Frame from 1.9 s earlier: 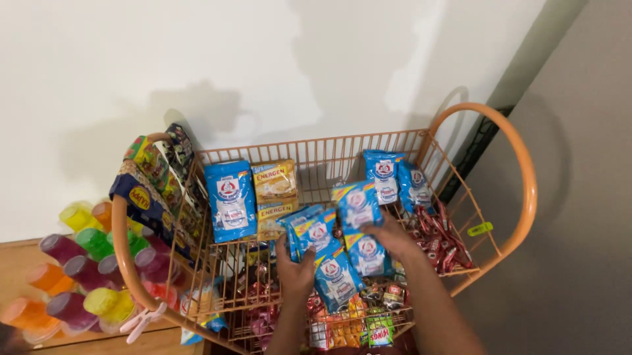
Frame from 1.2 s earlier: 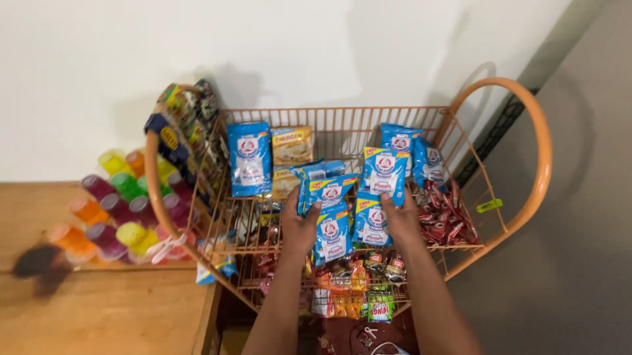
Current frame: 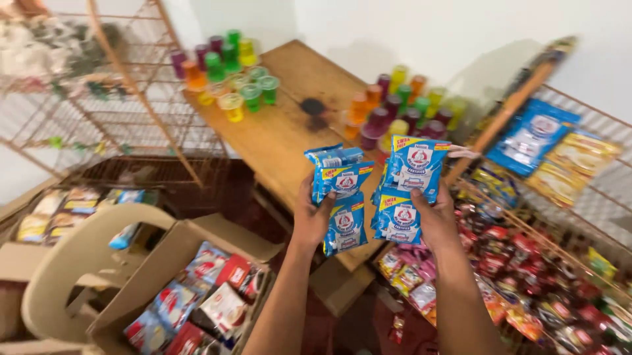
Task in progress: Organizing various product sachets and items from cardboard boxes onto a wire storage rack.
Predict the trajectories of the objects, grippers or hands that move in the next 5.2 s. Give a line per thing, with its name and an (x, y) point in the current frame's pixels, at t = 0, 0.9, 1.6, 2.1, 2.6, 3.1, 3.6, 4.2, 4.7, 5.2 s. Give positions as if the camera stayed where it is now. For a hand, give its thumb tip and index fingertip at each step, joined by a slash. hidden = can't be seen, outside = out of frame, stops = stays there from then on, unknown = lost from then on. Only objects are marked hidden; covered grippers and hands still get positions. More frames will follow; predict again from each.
folded bunch of small blue Bear Brand sachets: (342, 197) (172, 284) (195, 280) (175, 276) (185, 280) (189, 279) (193, 279) (181, 272) (181, 272) hidden
strip of small blue Bear Brand sachets: (408, 190) (191, 239) (202, 260) (190, 261) (197, 257) (194, 249) (199, 250) (204, 256) (204, 256) hidden
left hand: (334, 192)/(321, 170) (155, 287)/(142, 281) (184, 281)/(175, 282) (189, 277)/(169, 280) (202, 293)/(185, 285) (205, 291)/(186, 282) (208, 299)/(190, 292) (198, 276)/(191, 278) (237, 243)/(233, 239) (362, 202)/(356, 193)
right hand: (415, 188)/(420, 171) (201, 233)/(198, 221) (210, 255)/(208, 249) (196, 257)/(195, 248) (200, 253)/(199, 250) (198, 262)/(190, 247) (212, 269)/(209, 250) (220, 263)/(223, 263) (260, 228)/(265, 222) (403, 200)/(397, 195)

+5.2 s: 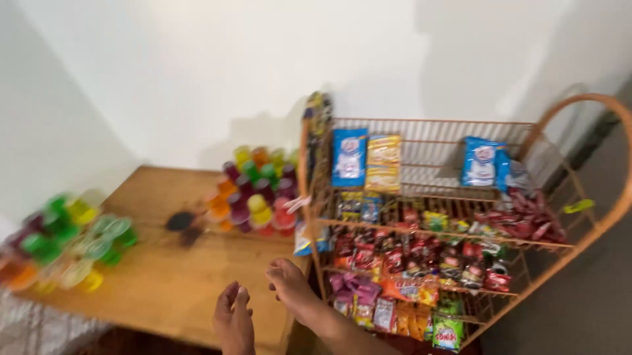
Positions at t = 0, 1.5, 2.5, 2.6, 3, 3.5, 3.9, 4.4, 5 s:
stack of medium blue Bear Brand packets: (481, 163) (501, 137) (484, 145) (481, 145) (486, 158) (472, 175) (467, 168) (428, 174) (335, 227)
medium blue Bear Brand packet: (515, 174) (515, 174) (504, 176) (491, 169) (517, 187) (508, 192) (503, 188) (471, 183) (381, 213)
left hand: (242, 290)/(237, 283) (481, 169)/(471, 164) (481, 172)/(467, 168) (473, 170)/(453, 161) (473, 168)/(467, 164) (463, 180)/(453, 167) (454, 175)/(445, 164) (414, 178)/(399, 163) (328, 228)/(308, 216)
right hand: (269, 269)/(268, 264) (508, 165)/(509, 165) (507, 172)/(512, 175) (501, 169)/(510, 168) (519, 182)/(528, 180) (513, 185)/(528, 186) (507, 185)/(513, 184) (473, 181)/(478, 178) (382, 212)/(384, 205)

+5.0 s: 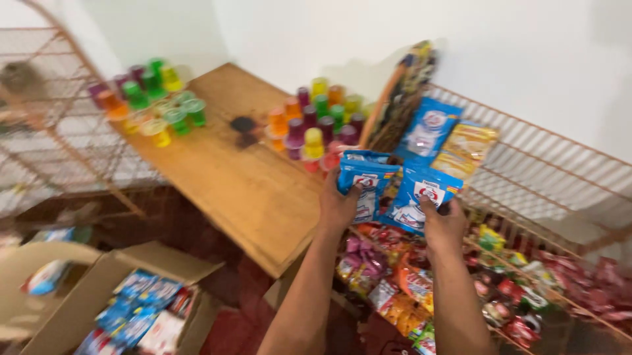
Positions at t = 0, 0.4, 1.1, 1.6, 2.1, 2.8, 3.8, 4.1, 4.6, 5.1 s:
stack of medium blue Bear Brand packets: (364, 185) (266, 205) (83, 294) outside outside outside outside outside outside hidden
medium blue Bear Brand packet: (422, 199) (324, 203) (157, 248) (110, 291) (124, 312) (115, 335) (119, 329) (119, 329) (119, 329) hidden
left hand: (359, 185)/(345, 165) (255, 206)/(240, 189) (57, 301)/(37, 297) outside outside outside (88, 347)/(90, 350) (73, 333)/(78, 331) (90, 283)/(96, 278) (177, 215)/(179, 207)
right hand: (422, 197)/(429, 193) (321, 207)/(327, 200) (142, 248)/(148, 240) (92, 291)/(97, 285) (104, 312)/(107, 307) (93, 331)/(100, 323) (100, 330)/(103, 328) (94, 315)/(98, 320) (122, 263)/(124, 262) (201, 208)/(202, 207)

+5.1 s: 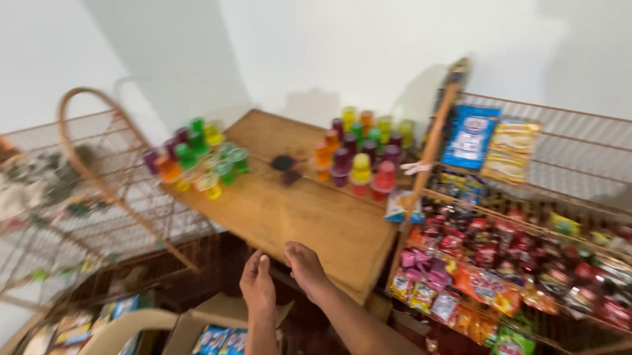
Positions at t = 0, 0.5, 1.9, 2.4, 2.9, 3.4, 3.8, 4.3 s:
stack of large blue Bear Brand packets: (470, 137) (470, 137) (472, 128) (468, 134) (470, 141) (484, 127) (487, 143) (473, 146)
left hand: (264, 258)/(262, 250) (387, 197)/(382, 189) (469, 150)/(447, 138) (465, 149)/(442, 139) (472, 147)/(462, 142) (482, 133)/(476, 130) (481, 139)/(474, 146) (468, 146)/(444, 143)
right hand: (289, 247)/(285, 247) (410, 189)/(400, 187) (517, 156)/(527, 159) (519, 165)/(527, 173) (508, 166)/(510, 172) (509, 168)/(516, 172) (508, 169)/(511, 175) (510, 162)/(515, 170)

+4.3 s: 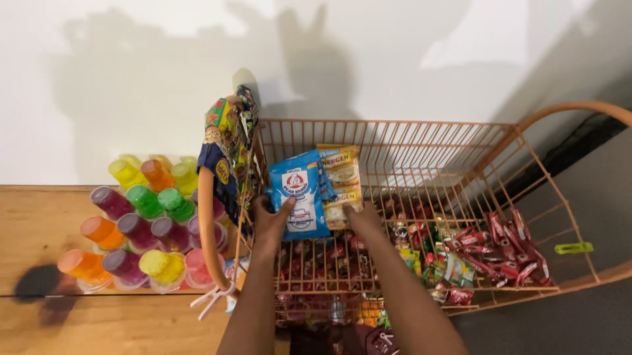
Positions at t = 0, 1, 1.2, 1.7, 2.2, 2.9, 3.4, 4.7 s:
stack of large blue Bear Brand packets: (299, 196) (294, 224) (302, 227) (303, 230) (302, 234) (307, 235) (325, 242) outside
bunch of yellow Energen sachets: (342, 186) (339, 187) (339, 187) (338, 193) (336, 195) (371, 232) (386, 244) (329, 327)
left hand: (293, 200)/(267, 195) (283, 223)/(290, 217) (292, 224)/(294, 210) (295, 227)/(285, 215) (296, 227)/(288, 216) (304, 229)/(297, 216) (322, 231)/(304, 215) outside
right hand: (345, 205)/(353, 206) (315, 211)/(311, 207) (320, 219)/(313, 218) (337, 191)/(341, 186) (334, 195)/(337, 192) (373, 220)/(369, 213) (382, 238)/(384, 234) (334, 297)/(325, 276)

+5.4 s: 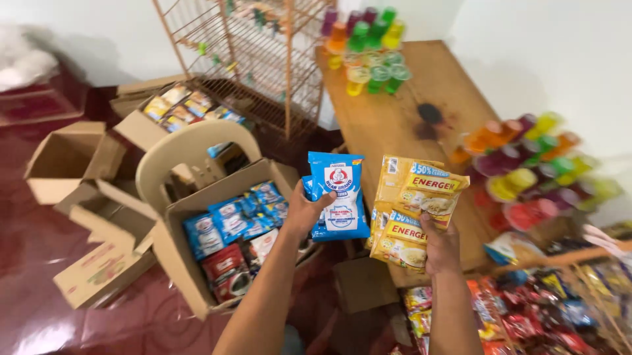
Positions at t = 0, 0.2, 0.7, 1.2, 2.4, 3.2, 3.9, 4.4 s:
stack of large blue Bear Brand packets: (337, 195) (289, 195) (214, 218) (209, 212) (212, 207) (212, 208) (195, 217) hidden
bunch of yellow Energen sachets: (415, 212) (363, 204) (280, 207) (278, 216) (255, 201) (254, 198) (244, 201) hidden
left hand: (335, 195)/(323, 184) (287, 195)/(276, 183) (211, 216)/(203, 216) (210, 215)/(197, 214) (228, 224)/(218, 205) (232, 232)/(221, 216) (229, 200)/(225, 194) (322, 160)/(318, 148)
right hand: (424, 216)/(425, 202) (373, 204)/(372, 192) (289, 202)/(289, 197) (285, 210)/(285, 209) (258, 196)/(258, 196) (253, 212)/(258, 205) (261, 197)/(258, 193) (363, 171)/(362, 166)

